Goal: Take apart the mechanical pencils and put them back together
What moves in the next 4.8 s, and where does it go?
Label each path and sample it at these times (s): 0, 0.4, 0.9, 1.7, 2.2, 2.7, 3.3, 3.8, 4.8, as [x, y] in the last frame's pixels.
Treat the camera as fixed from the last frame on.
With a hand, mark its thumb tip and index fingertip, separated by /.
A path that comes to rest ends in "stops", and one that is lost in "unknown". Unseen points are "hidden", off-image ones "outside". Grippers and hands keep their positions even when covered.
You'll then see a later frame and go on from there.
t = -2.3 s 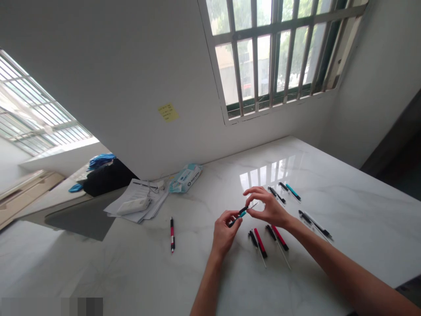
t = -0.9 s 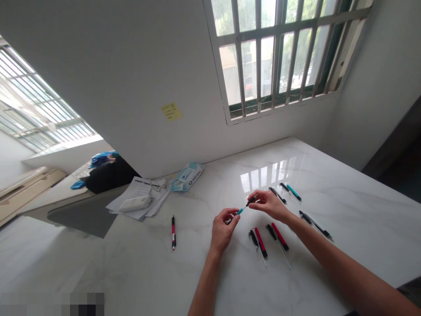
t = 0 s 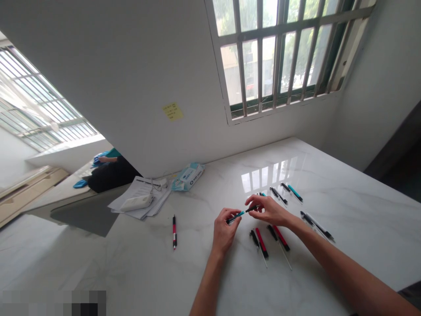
teal pencil barrel: [239, 216] [239, 216] [240, 215] [239, 216] [239, 216] [240, 215] [240, 216] [237, 216] [174, 227]
black pencil grip section: [252, 208] [252, 210] [251, 211] [248, 211] [250, 211] [250, 209] [250, 210] [246, 212] [174, 219]
left hand: [240, 215]/[242, 213] [241, 217]/[243, 214] [240, 217]/[242, 214] [239, 218]/[242, 215] [240, 219]/[242, 215] [240, 219]/[242, 216] [240, 218]/[242, 215] [241, 218]/[240, 214] [176, 228]/[174, 223]

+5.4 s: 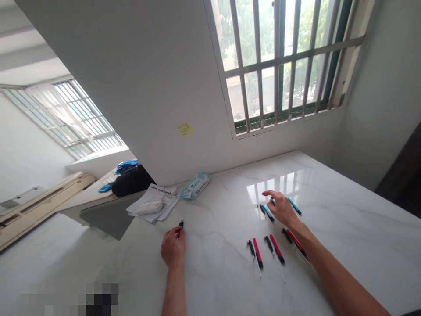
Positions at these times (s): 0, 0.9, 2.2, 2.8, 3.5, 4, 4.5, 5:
teal pencil barrel: [182, 227] [180, 238] stops
black pencil grip section: [262, 209] [261, 208] [260, 204] [233, 226] stops
left hand: [181, 230]/[181, 228] [199, 221]/[202, 218] [217, 222]/[221, 220] [236, 228]/[233, 222] [235, 228]/[237, 224] stops
right hand: [270, 203]/[262, 195] [268, 214]/[256, 203] [264, 209]/[254, 199] [241, 232]/[227, 221] [259, 206]/[252, 203] [241, 220]/[240, 215] [239, 222]/[238, 220] [240, 224]/[240, 227]

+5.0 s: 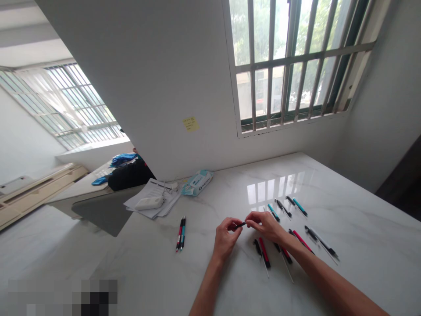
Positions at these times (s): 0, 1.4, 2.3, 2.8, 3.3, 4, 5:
teal pencil barrel: [274, 212] [272, 212] [241, 229] [234, 226] [240, 223] [245, 226] [236, 227]
black pencil grip section: [241, 225] [233, 221] [236, 219] [233, 217] [238, 223] [243, 225] [238, 223]
left hand: [242, 227]/[243, 225] [232, 216]/[234, 213] [243, 224]/[240, 218] [237, 220]/[235, 214] [243, 226]/[244, 220] [248, 228]/[248, 221] [243, 226]/[244, 221]
right hand: [247, 222]/[246, 226] [272, 206]/[270, 203] [240, 226]/[242, 227] [268, 220]/[267, 220] [264, 223]/[264, 224] [249, 227]/[247, 224] [273, 208]/[272, 210]

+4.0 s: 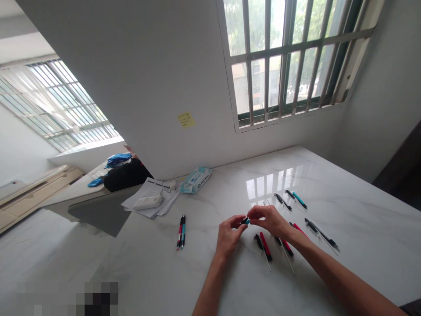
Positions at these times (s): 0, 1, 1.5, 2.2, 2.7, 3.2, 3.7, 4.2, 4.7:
teal pencil barrel: [245, 222] [239, 220] [239, 226] [237, 224] [231, 217] [232, 221] [233, 222] [235, 222] [238, 223]
black pencil grip section: [243, 220] [238, 219] [239, 216] [235, 217] [231, 215] [235, 219] [236, 219] [237, 219] [242, 220]
thin white refill tube: hidden [269, 206] [244, 199] [239, 211] [236, 208] [244, 213] [245, 213] [245, 214] [251, 216]
left hand: [248, 224]/[247, 217] [243, 222]/[243, 217] [243, 221]/[242, 214] [241, 219]/[239, 214] [237, 217]/[236, 213] [239, 222]/[240, 217] [240, 222]/[240, 217] [241, 222]/[241, 218] [245, 223]/[244, 215]
right hand: [249, 222]/[247, 219] [272, 203]/[271, 204] [244, 200]/[246, 198] [244, 208]/[242, 206] [253, 210]/[252, 213] [252, 203]/[250, 201] [251, 209]/[247, 201] [249, 213]/[245, 204] [246, 222]/[243, 217]

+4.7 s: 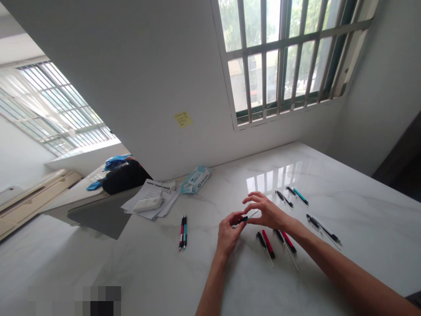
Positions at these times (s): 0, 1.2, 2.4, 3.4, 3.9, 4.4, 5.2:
black pencil grip section: [244, 219] [257, 203] [247, 209] [247, 213] [249, 211] [248, 213] [248, 214]
right hand: [248, 220]/[245, 215] [255, 202]/[251, 194] [250, 208]/[250, 203] [250, 211]/[251, 213] stops

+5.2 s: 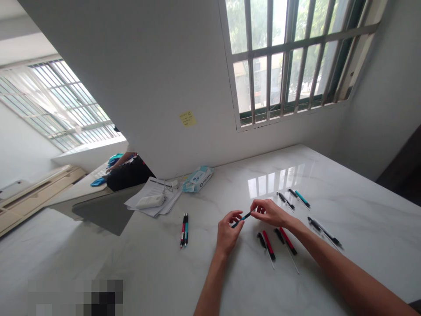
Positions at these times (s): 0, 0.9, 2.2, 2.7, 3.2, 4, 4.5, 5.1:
teal pencil barrel: [240, 220] [241, 220] [188, 223] [191, 224] [189, 231] stops
black pencil grip section: [249, 214] [250, 215] [189, 215] stops
black pencil grip section: [261, 240] [261, 240] [261, 240] [261, 240] [261, 240] [257, 228] [238, 232] [244, 234]
left hand: [243, 220]/[244, 213] [243, 221]/[246, 214] [188, 225]/[186, 218] [192, 219]/[193, 213] [208, 215]/[209, 209] [240, 230]/[238, 223] [243, 232]/[238, 229] [248, 234]/[246, 230]
right hand: [252, 213]/[252, 214] [250, 211]/[259, 219] [254, 205]/[256, 213] [268, 245]/[249, 228] [267, 247]/[251, 233] [258, 238]/[248, 223] [253, 239]/[251, 230] [254, 228]/[251, 227]

